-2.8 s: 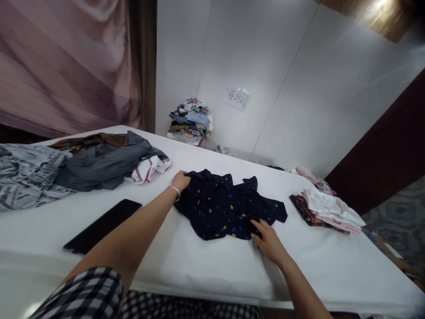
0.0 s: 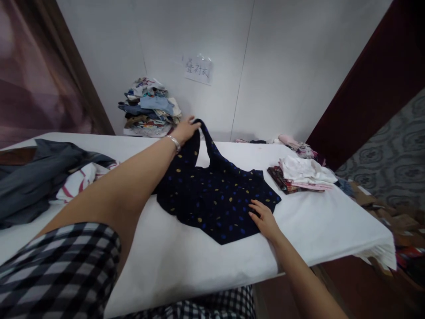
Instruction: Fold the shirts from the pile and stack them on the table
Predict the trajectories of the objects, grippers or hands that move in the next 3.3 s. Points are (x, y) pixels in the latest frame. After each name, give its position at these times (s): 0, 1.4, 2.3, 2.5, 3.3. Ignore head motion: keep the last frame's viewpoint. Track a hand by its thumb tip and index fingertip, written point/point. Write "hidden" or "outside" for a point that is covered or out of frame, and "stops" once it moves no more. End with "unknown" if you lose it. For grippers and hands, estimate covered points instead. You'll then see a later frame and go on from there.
navy polka-dot shirt: (216, 195) (218, 197) (213, 196) (212, 198) (224, 198)
right hand: (250, 212)/(247, 206) (250, 212)/(247, 206) (235, 233)/(228, 218) (247, 226)/(240, 216) (275, 209)/(274, 208)

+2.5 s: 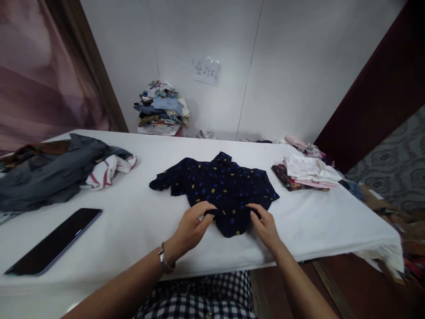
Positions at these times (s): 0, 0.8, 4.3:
navy polka-dot shirt: (218, 188) (228, 189) (202, 194)
left hand: (213, 210)/(218, 214) (209, 205)/(212, 188) (134, 196)/(142, 188)
right hand: (249, 215)/(243, 206) (275, 199)/(275, 199) (257, 219)/(257, 210)

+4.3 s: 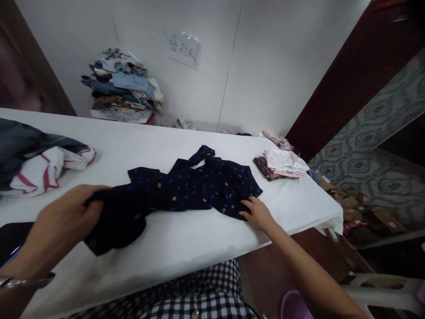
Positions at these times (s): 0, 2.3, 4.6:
navy polka-dot shirt: (186, 191) (177, 181) (174, 168)
left hand: (97, 200)/(107, 189) (95, 219)/(111, 208) (101, 177)/(88, 176)
right hand: (242, 210)/(242, 202) (266, 192)/(264, 189) (234, 194)/(237, 178)

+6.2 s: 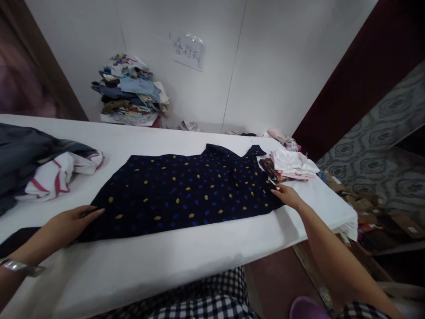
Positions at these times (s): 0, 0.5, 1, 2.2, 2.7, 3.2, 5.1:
right hand: (271, 190)/(271, 189) (258, 182)/(260, 173) (263, 162)/(261, 158) (277, 184)/(277, 178) (272, 190)/(271, 178) (265, 187)/(267, 175) (240, 176)/(240, 168)

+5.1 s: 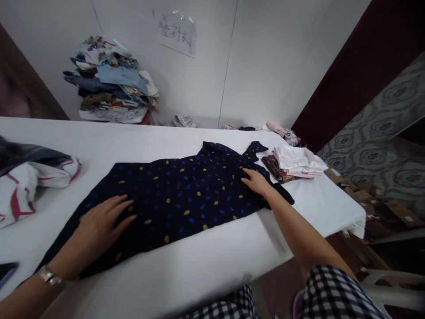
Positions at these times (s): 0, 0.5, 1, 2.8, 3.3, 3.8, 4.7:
navy polka-dot shirt: (179, 197) (176, 192) (183, 195) (176, 203) (174, 199) (171, 201) hidden
right hand: (242, 178)/(242, 168) (280, 206)/(275, 198) (290, 205)/(280, 196) (249, 149)/(250, 147) (257, 125)/(256, 127) (217, 235)/(209, 233) (236, 200)/(239, 190)

